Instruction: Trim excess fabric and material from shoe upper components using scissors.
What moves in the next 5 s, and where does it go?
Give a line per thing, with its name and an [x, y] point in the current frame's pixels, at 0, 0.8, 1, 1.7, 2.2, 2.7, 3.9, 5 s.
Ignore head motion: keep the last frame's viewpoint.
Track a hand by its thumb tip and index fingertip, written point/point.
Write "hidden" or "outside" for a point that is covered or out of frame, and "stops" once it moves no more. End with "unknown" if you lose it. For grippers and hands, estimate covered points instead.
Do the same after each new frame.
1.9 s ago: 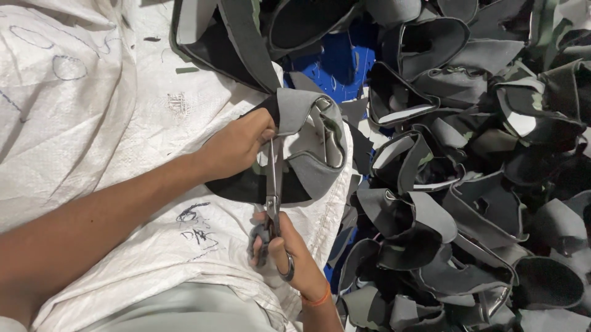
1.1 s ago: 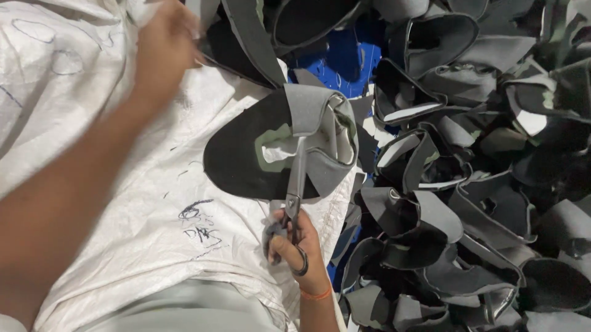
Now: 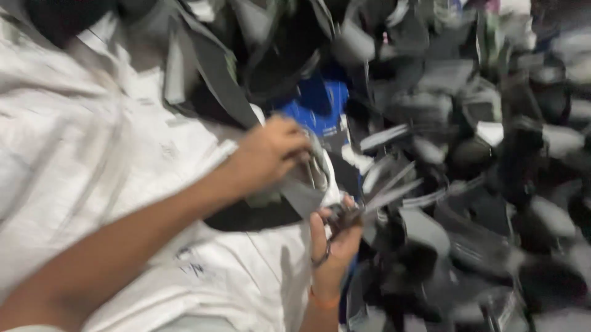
large metal scissors: [360, 210] [329, 157] [292, 56] [286, 121] [195, 169] [215, 176] [229, 159] [263, 93]
black and grey shoe upper: [272, 180] [245, 155] [235, 122] [140, 49] [107, 40] [116, 55] [125, 58] [210, 70]
left hand: [300, 156]/[305, 145] [242, 93]/[239, 74] [210, 107]/[232, 97] [143, 122]/[145, 46] [67, 44]/[88, 12] [66, 61]/[106, 25] [71, 81]/[102, 35] [148, 158]/[173, 110]
right hand: [315, 219]/[344, 200] [301, 145]/[333, 119] [277, 90]/[304, 55] [250, 155]/[262, 109] [246, 212]/[161, 189] [285, 197]/[191, 221] [240, 178]/[204, 177] [260, 130]/[241, 111]

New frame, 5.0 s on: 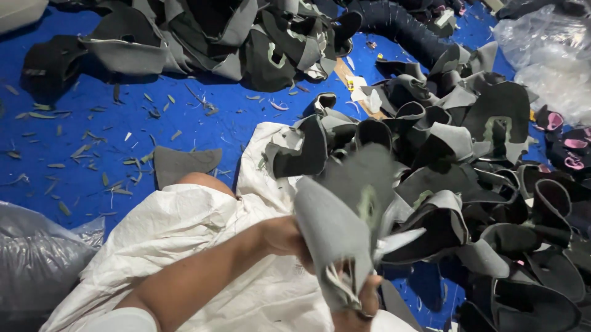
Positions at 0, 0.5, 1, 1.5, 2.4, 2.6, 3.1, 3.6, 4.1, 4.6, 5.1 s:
large metal scissors: [379, 251] [443, 285] [390, 255] [432, 272] [441, 271] [422, 264] [410, 257] [412, 257] [398, 249] [415, 254] [319, 283]
black and grey shoe upper: [349, 221] [369, 246] [359, 237] [372, 236] [301, 74] hidden hidden hidden hidden hidden hidden
black and grey shoe upper: [297, 150] [297, 150] [297, 150] [297, 150] [297, 150] [297, 150] [302, 148] [360, 239] [358, 251] [339, 233] [338, 213]
black and grey shoe upper: hidden hidden hidden hidden hidden hidden hidden [359, 134] [308, 163] [289, 161] [289, 161]
black and grey shoe upper: hidden hidden hidden hidden hidden hidden hidden [348, 184] [339, 190] [325, 170] [325, 170]
left hand: [306, 260]/[334, 239] [328, 245]/[342, 239] [349, 245]/[351, 243] [348, 235]/[350, 241] [287, 54]/[282, 39] [293, 58]/[280, 45] [298, 180]/[295, 150] [338, 224]/[346, 213] [316, 265]/[322, 262] [310, 241]/[318, 240] [315, 232]/[316, 229]
right hand: [367, 277]/[355, 256] [390, 284]/[411, 268] [370, 272]/[361, 249] [390, 278]/[398, 255] [393, 273]/[415, 250] [388, 266]/[407, 247] [377, 264]/[388, 247] [364, 257]/[385, 236] [360, 266]/[371, 244] [377, 257]/[385, 253] [344, 308]/[302, 297]

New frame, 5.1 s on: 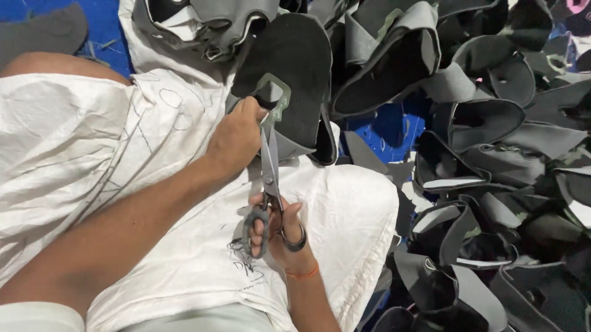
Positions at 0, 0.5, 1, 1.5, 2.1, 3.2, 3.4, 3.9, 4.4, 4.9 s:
large metal scissors: [271, 183] [268, 169] [274, 168] [243, 154] [253, 149] [370, 138] [362, 136] [341, 131] [272, 156] [278, 163]
black and grey shoe upper: [282, 88] [279, 84] [277, 90] [277, 90] [277, 90] [297, 85] [281, 77] [258, 57] [227, 27] [225, 25]
left hand: [257, 119]/[258, 115] [261, 112]/[252, 114] [209, 68]/[217, 47] [216, 86]/[226, 77] [211, 62]/[215, 51] [279, 123]/[287, 99] [272, 131]/[270, 117] [269, 107]/[260, 70] [226, 81]/[221, 24] [220, 84]/[217, 29]
right hand: [302, 204]/[254, 200] [293, 187]/[255, 188] [270, 191]/[257, 187] [266, 163]/[229, 167] [253, 161]/[239, 162] [314, 143]/[340, 127] [309, 151]/[336, 132] [301, 156]/[315, 133] [311, 200]/[243, 181] [303, 206]/[262, 189]

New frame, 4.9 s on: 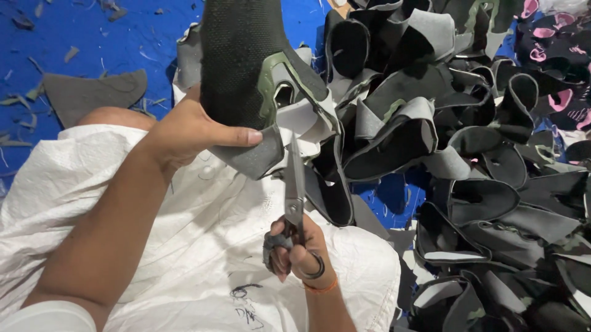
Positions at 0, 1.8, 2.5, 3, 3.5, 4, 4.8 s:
large metal scissors: [294, 210] hidden [389, 187] [328, 223] [309, 217] [312, 214] [320, 203]
black and grey shoe upper: [263, 92] [339, 200] [277, 231] [271, 160] [285, 167] [293, 167] [286, 157]
left hand: [255, 140]/[258, 96] [265, 249]/[324, 224] [298, 200]/[316, 195] [262, 124]/[278, 113] [262, 130]/[287, 138] [264, 132]/[291, 151] [277, 148]/[295, 142]

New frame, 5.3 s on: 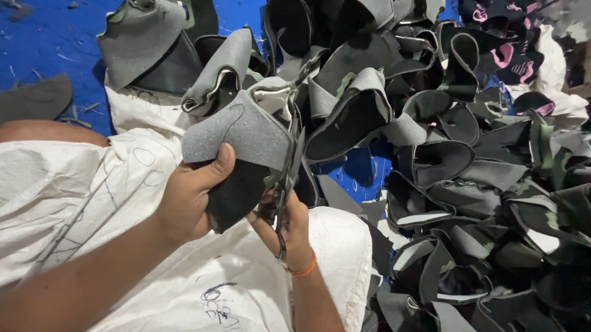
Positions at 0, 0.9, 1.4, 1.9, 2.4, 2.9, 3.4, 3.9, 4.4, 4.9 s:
large metal scissors: [284, 192] [299, 177] [319, 159] [305, 166] [361, 167] [392, 166] [385, 182] [228, 207] [230, 200] [236, 199]
black and grey shoe upper: [240, 157] [224, 117] [255, 164] [247, 154] [265, 165] [281, 194] [258, 139] [205, 84] [198, 87] [200, 81]
left hand: [222, 146]/[245, 138] [241, 188]/[249, 148] [258, 186]/[271, 158] [231, 187]/[242, 159] [204, 150]/[223, 162] [214, 158]/[245, 137] [236, 181]/[247, 165] [185, 132]/[181, 97] [187, 135]/[191, 117] [198, 132]/[199, 118]
right hand: [248, 217]/[262, 189] [263, 200]/[272, 184] [290, 188]/[294, 158] [311, 203]/[287, 170] [327, 211]/[324, 176] [331, 214]/[333, 183] [335, 177]/[361, 161] [235, 259]/[209, 205] [212, 247]/[214, 204] [207, 237]/[215, 204]

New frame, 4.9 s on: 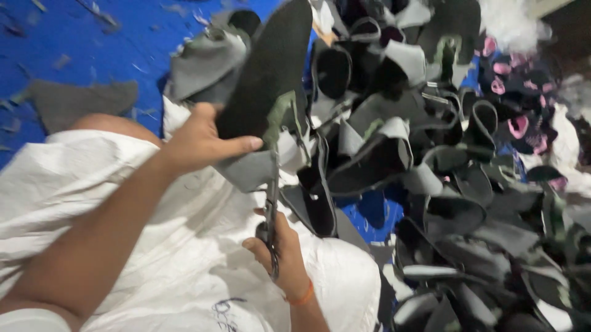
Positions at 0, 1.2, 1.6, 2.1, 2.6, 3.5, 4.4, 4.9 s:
large metal scissors: [272, 212] [324, 195] [362, 197] [355, 196] [363, 202] [343, 191] [281, 228] [283, 238]
black and grey shoe upper: [266, 106] [221, 91] outside hidden hidden hidden hidden hidden
black and grey shoe upper: [322, 111] [322, 111] [322, 111] [303, 106] [319, 131] [298, 186] [257, 141] [159, 124]
left hand: [256, 147]/[256, 135] [208, 85]/[200, 71] outside [265, 122]/[267, 79] [283, 168]/[292, 158] [279, 202]/[279, 184] [182, 150]/[185, 136] [16, 131]/[49, 135]
right hand: [242, 243]/[251, 214] [283, 209]/[294, 197] [335, 198]/[331, 196] [336, 200]/[332, 197] [329, 199]/[337, 188] [313, 201]/[320, 190] [318, 265]/[241, 238] [322, 271]/[246, 255]

